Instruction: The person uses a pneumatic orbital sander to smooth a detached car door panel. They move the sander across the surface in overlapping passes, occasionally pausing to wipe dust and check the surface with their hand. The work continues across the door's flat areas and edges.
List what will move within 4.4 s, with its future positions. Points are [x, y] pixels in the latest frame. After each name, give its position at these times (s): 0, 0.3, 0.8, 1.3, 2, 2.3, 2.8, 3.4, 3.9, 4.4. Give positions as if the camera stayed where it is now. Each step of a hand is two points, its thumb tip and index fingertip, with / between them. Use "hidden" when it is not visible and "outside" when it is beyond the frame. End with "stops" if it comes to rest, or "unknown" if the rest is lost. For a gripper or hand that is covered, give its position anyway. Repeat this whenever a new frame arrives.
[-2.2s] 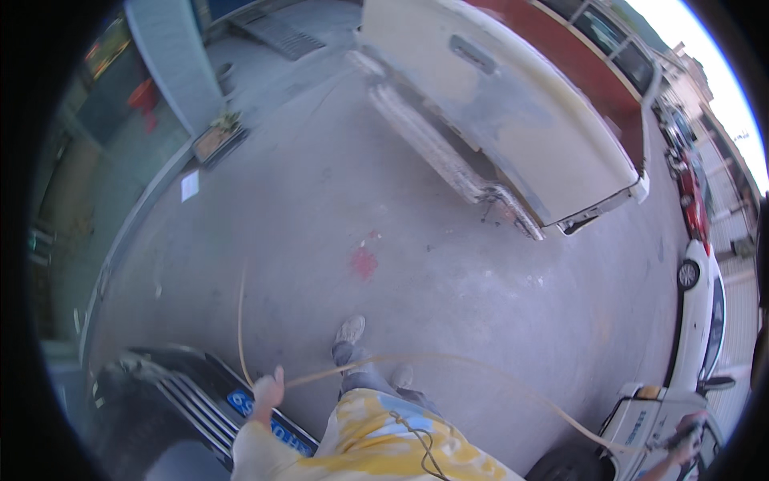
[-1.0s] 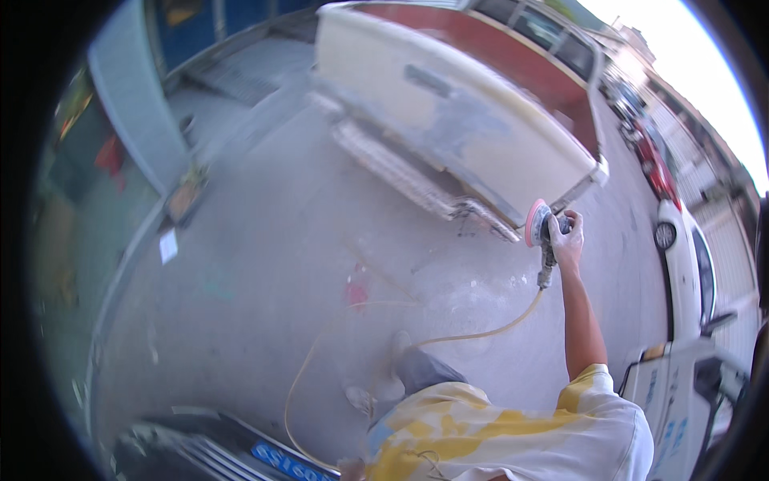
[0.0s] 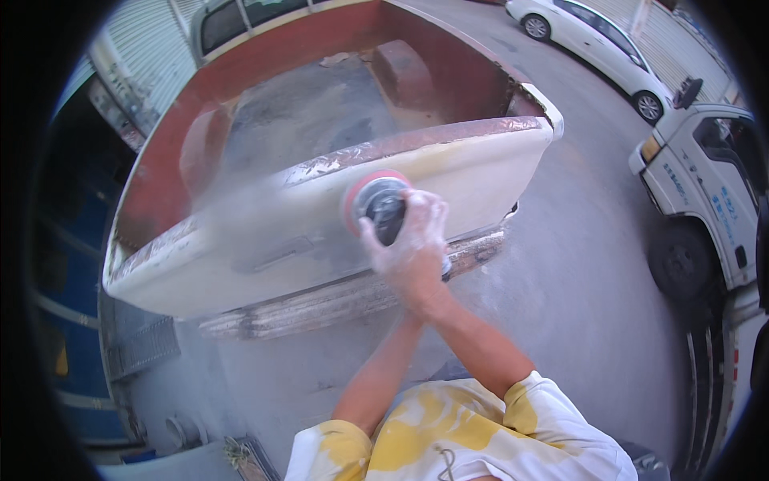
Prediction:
pneumatic orbital sander with red pad: [381, 207] [355, 211] [411, 173] [460, 165] [360, 191] [383, 185] [494, 159] [519, 145] [469, 159] [512, 150]
yellow air hose: [506, 339] [494, 329] [470, 307] [514, 314] [462, 314] [475, 324] [521, 314] [530, 292] [518, 291] [532, 285]
left hand: [445, 269]/[432, 249] [433, 268]/[421, 246] [499, 251]/[488, 230] [535, 243]/[521, 217] [481, 263]/[461, 232] [483, 260]/[463, 231] [546, 236]/[533, 212] [556, 212]/[549, 192] [522, 234]/[519, 212] [552, 222]/[546, 200]
right hand: [372, 224]/[407, 191] [350, 237]/[359, 185] [403, 183]/[414, 145] [452, 164]/[469, 137] [356, 196]/[366, 160] [374, 187]/[387, 153] [485, 156]/[506, 129] [518, 141]/[538, 124] [476, 162]/[493, 135] [519, 149]/[539, 130]

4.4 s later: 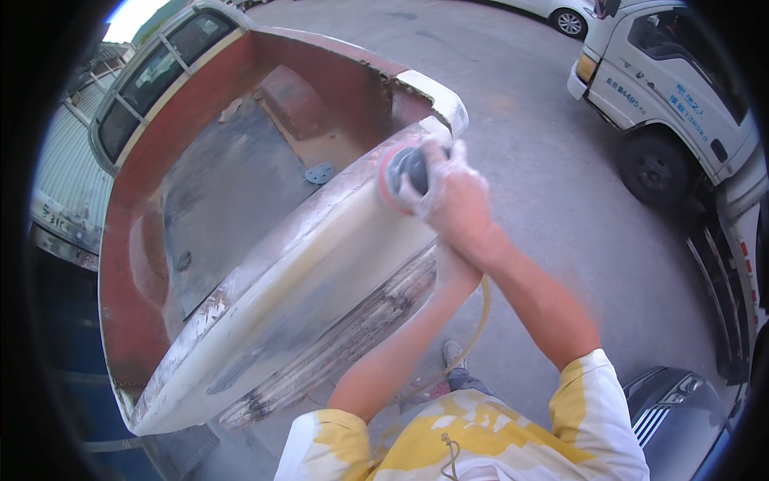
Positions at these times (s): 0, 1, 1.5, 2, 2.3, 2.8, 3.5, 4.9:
pneumatic orbital sander with red pad: [407, 173] [337, 237] [234, 334] [359, 229] [287, 292] [367, 201] [400, 189] [328, 267]
yellow air hose: [479, 327] [416, 410] [356, 431] [390, 382] [278, 422] [421, 374] [426, 350] [430, 418]
left hand: [489, 232]/[474, 208] [427, 291]/[406, 265] [364, 356]/[340, 333] [426, 288]/[418, 266] [391, 327]/[377, 301] [449, 277]/[438, 248] [458, 271]/[448, 241] [434, 315]/[417, 286]
right hand: [410, 178]/[429, 138] [310, 245]/[337, 197] [230, 351]/[209, 324] [332, 255]/[347, 217] [280, 326]/[268, 298] [344, 212]/[366, 172] [383, 199]/[408, 167] [319, 276]/[324, 228]

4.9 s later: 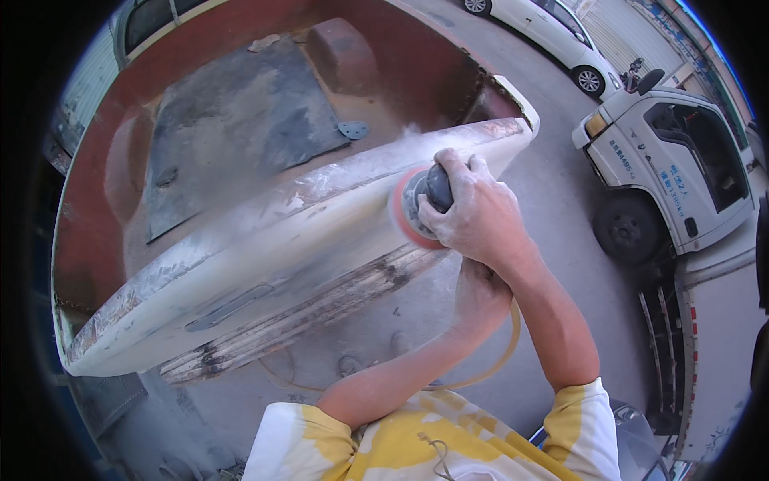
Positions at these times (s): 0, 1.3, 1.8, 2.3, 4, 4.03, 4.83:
pneumatic orbital sander with red pad: [425, 200] [481, 173] [485, 163] [435, 186] [456, 167] [440, 172] [414, 177]
yellow air hose: [502, 358] [508, 339] [512, 311] hidden [467, 327] [460, 328] [429, 362]
left hand: [508, 267]/[497, 240] [527, 241]/[514, 226] [530, 232]/[524, 216] [495, 252]/[488, 235] [497, 242]/[489, 226] [486, 252]/[477, 231] [461, 268]/[455, 251]
right hand: [428, 203]/[443, 162] [477, 171]/[496, 144] [492, 165]/[509, 139] [452, 204]/[465, 170] [458, 170]/[483, 141] [442, 181]/[466, 149] [408, 172]/[441, 145]

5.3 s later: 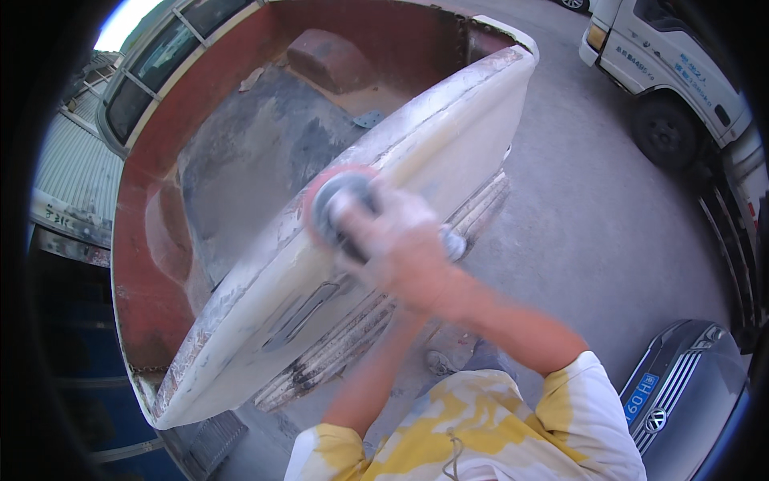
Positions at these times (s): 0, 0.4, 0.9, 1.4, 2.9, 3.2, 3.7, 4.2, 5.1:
pneumatic orbital sander with red pad: [345, 210] [444, 141] [419, 138] [335, 201] [466, 120] [381, 188] [469, 120] [496, 79] [486, 103]
yellow air hose: [480, 305] [463, 295] [481, 285] [466, 359] [464, 260] [450, 299] [468, 256] [502, 256] [498, 261]
left hand: [446, 257]/[436, 247] [486, 213]/[475, 202] [471, 218]/[458, 206] [231, 230]/[231, 224] [227, 243]/[229, 254] [224, 241]/[227, 250] [222, 245]/[224, 255] [220, 253]/[224, 262] [208, 267]/[213, 273]
right hand: [345, 247]/[345, 204] [447, 153]/[474, 124] [425, 152]/[440, 118] [327, 221]/[307, 199] [466, 124]/[491, 107] [376, 214]/[397, 187] [468, 125]/[496, 114] [491, 78]/[512, 65] [481, 113]/[504, 96]

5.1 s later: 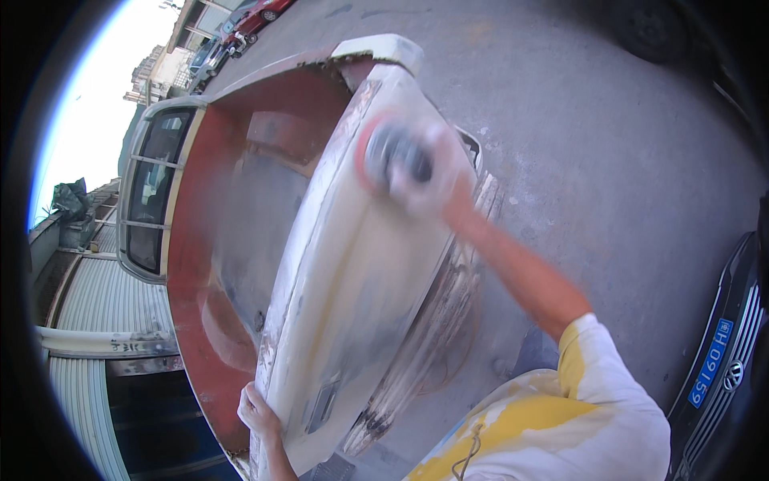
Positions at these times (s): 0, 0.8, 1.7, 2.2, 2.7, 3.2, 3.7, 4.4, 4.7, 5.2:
pneumatic orbital sander with red pad: [394, 156] [415, 103] [307, 354] [330, 342] [336, 318] [320, 356] [316, 361] [337, 336] [399, 180] [373, 253]
yellow air hose: [466, 337] [453, 273] [394, 449] [380, 433] [362, 452] [345, 468] [346, 463] [356, 453] [391, 416] hidden
left hand: [247, 386]/[255, 385] [249, 388]/[255, 384] [321, 443]/[324, 438] [379, 378]/[357, 356] [353, 367]/[337, 355] [340, 404]/[309, 383] [330, 403]/[315, 383] [345, 382]/[330, 365] [410, 257]/[381, 242] [398, 306]/[373, 282]
right hand: [395, 169]/[410, 134] [411, 97]/[429, 67] [313, 358]/[310, 343] [328, 344]/[345, 331] [328, 340]/[359, 317] [317, 366]/[342, 344] [311, 377]/[339, 357] [329, 355]/[359, 331] [402, 174]/[435, 164] [370, 256]/[405, 224]

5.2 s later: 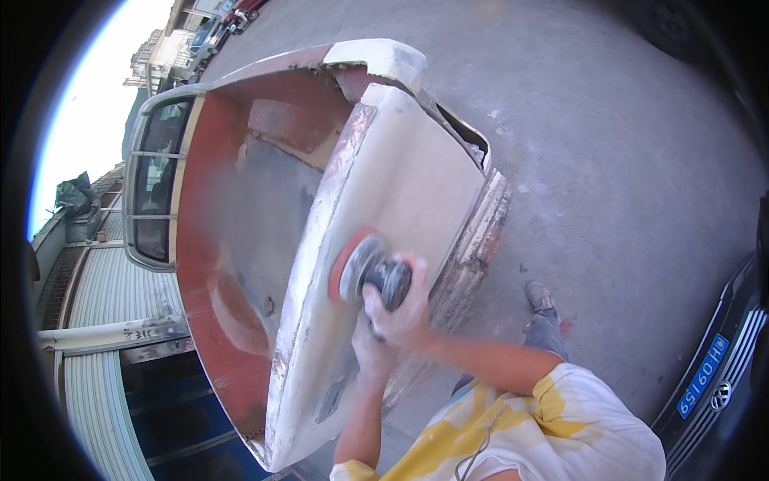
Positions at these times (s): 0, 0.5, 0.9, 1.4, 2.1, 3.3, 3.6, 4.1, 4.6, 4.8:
pneumatic orbital sander with red pad: [371, 273] [407, 178] [415, 161] [437, 149] [417, 201] [390, 257] [370, 246] [385, 202] [386, 198] [362, 255]
yellow air hose: hidden hidden hidden [434, 311] hidden hidden hidden hidden hidden [393, 416]
left hand: [395, 317]/[373, 295] [421, 250]/[397, 234] [429, 235]/[406, 218] [448, 222]/[437, 210] [435, 267]/[421, 249] [422, 306]/[407, 286] [399, 303]/[379, 288] [405, 274]/[382, 256] [394, 274]/[371, 260] [382, 315]/[353, 299]
right hand: [366, 283]/[401, 253] [406, 185]/[438, 163] [414, 163]/[448, 144] [435, 151]/[467, 134] [414, 205]/[446, 184] [384, 274]/[416, 244] [369, 268]/[403, 235] [386, 216]/[422, 188] [387, 206]/[417, 190] [365, 265]/[397, 240]

